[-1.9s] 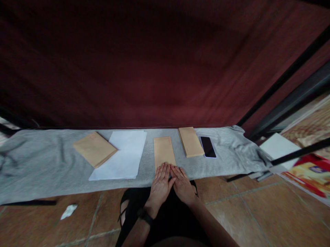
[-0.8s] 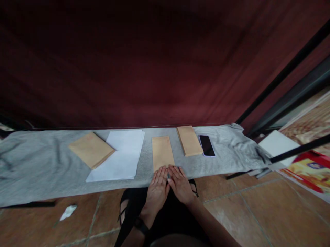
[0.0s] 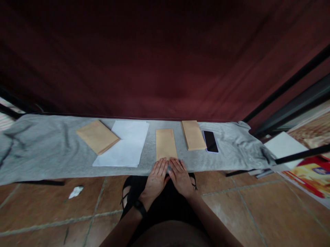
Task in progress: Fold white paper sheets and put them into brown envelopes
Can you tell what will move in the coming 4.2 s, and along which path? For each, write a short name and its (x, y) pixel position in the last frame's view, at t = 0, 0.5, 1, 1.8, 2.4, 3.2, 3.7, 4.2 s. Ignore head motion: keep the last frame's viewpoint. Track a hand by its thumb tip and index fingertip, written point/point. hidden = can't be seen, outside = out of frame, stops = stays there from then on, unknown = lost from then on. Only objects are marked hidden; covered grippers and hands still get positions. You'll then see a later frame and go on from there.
left hand: (167, 176)/(168, 163) (168, 175)/(167, 162) (165, 174)/(162, 161) (169, 164)/(169, 155) (173, 148)/(173, 140) (171, 141)/(171, 134) (161, 160)/(160, 152) (159, 157)/(155, 152)

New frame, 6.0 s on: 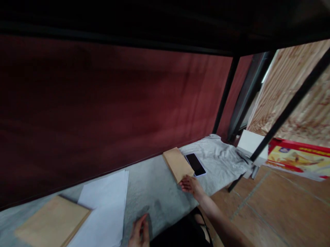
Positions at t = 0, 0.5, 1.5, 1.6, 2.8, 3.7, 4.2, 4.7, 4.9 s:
white paper sheet: (102, 212) (98, 219) (149, 200) (151, 199) (150, 196) (152, 197) (151, 197) (151, 201) (152, 199)
right hand: (185, 175)/(183, 182) (182, 189)/(181, 192) (170, 198)/(168, 197) (170, 201)/(168, 198) (165, 207)/(163, 193) (154, 189)/(152, 180) (162, 184)/(162, 174) (152, 177)/(150, 171) (153, 176)/(153, 168)

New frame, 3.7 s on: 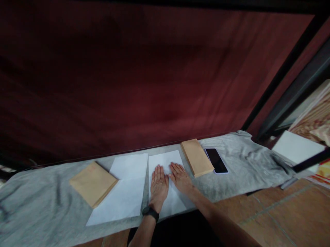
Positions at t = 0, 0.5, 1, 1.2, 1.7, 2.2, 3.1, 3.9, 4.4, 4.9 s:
left hand: (164, 177)/(162, 167) (161, 176)/(154, 169) (168, 162)/(164, 156) (166, 162)/(160, 156) (165, 177)/(160, 168) (155, 215)/(164, 198) (151, 193)/(148, 184) (150, 190)/(149, 181) (170, 186)/(164, 175) (163, 193)/(155, 182)
right hand: (170, 175)/(169, 166) (178, 172)/(179, 162) (169, 163)/(166, 156) (169, 162)/(170, 155) (172, 160)/(174, 153) (184, 188)/(179, 178) (190, 178)/(187, 179) (183, 178)/(180, 173) (171, 184)/(167, 174) (181, 184)/(180, 173)

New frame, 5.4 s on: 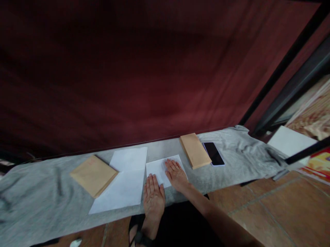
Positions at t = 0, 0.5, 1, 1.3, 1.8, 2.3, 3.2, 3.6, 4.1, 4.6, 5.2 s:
left hand: (160, 186)/(154, 175) (169, 171)/(166, 162) (165, 169)/(159, 161) (163, 173)/(155, 165) (162, 176)/(155, 167) (167, 183)/(166, 171) (165, 198)/(159, 182) (172, 187)/(169, 174) (165, 181)/(159, 171) (167, 170)/(162, 161) (163, 172)/(162, 162)
right hand: (167, 172)/(166, 163) (167, 174)/(164, 163) (171, 167)/(171, 159) (173, 166)/(175, 156) (167, 178)/(165, 168) (176, 180)/(176, 169) (184, 184)/(185, 171) (177, 190)/(173, 179) unknown

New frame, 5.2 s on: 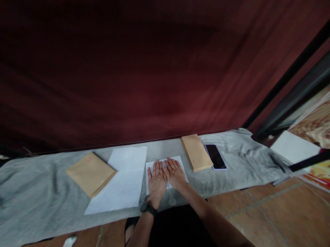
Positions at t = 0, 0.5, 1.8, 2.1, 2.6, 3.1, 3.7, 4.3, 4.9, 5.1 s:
white paper sheet: (166, 174) (166, 175) (167, 172) (168, 164) (165, 176) stops
left hand: (163, 173)/(162, 163) (163, 177)/(158, 167) (172, 188)/(168, 173) (161, 174)/(165, 170) (164, 184)/(166, 180) (169, 203)/(169, 194) (172, 205)/(161, 190) (171, 192)/(169, 179) (164, 187)/(159, 175) (161, 186)/(155, 176)
right hand: (166, 169)/(165, 162) (174, 171)/(177, 160) (179, 172)/(178, 176) (186, 168)/(179, 166) (179, 184)/(176, 175) (176, 193)/(172, 181) (178, 196)/(176, 182) (177, 188)/(174, 176) (177, 184)/(177, 172) (179, 183)/(180, 172)

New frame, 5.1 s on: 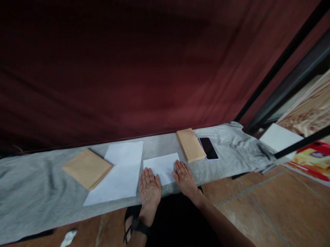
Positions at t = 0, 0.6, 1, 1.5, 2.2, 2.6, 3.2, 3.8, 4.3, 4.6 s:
white paper sheet: (162, 169) (163, 170) (162, 171) (163, 170) (162, 170) (162, 170) (153, 157) (168, 175) (167, 172) (167, 170)
left hand: (157, 177)/(151, 168) (161, 170)/(161, 161) (158, 170)/(153, 161) (154, 174)/(147, 166) (149, 179)/(145, 173) (150, 179)/(149, 180) (139, 176)/(139, 171) (156, 197)/(162, 188) (152, 192)/(159, 182) (156, 184)/(157, 181)
right hand: (174, 174)/(174, 164) (163, 168)/(162, 161) (167, 165)/(167, 157) (170, 165)/(173, 156) (170, 165)/(173, 156) (171, 165)/(173, 156) (176, 167)/(175, 157) (184, 181)/(174, 176) (185, 182)/(176, 179) (179, 177)/(175, 175)

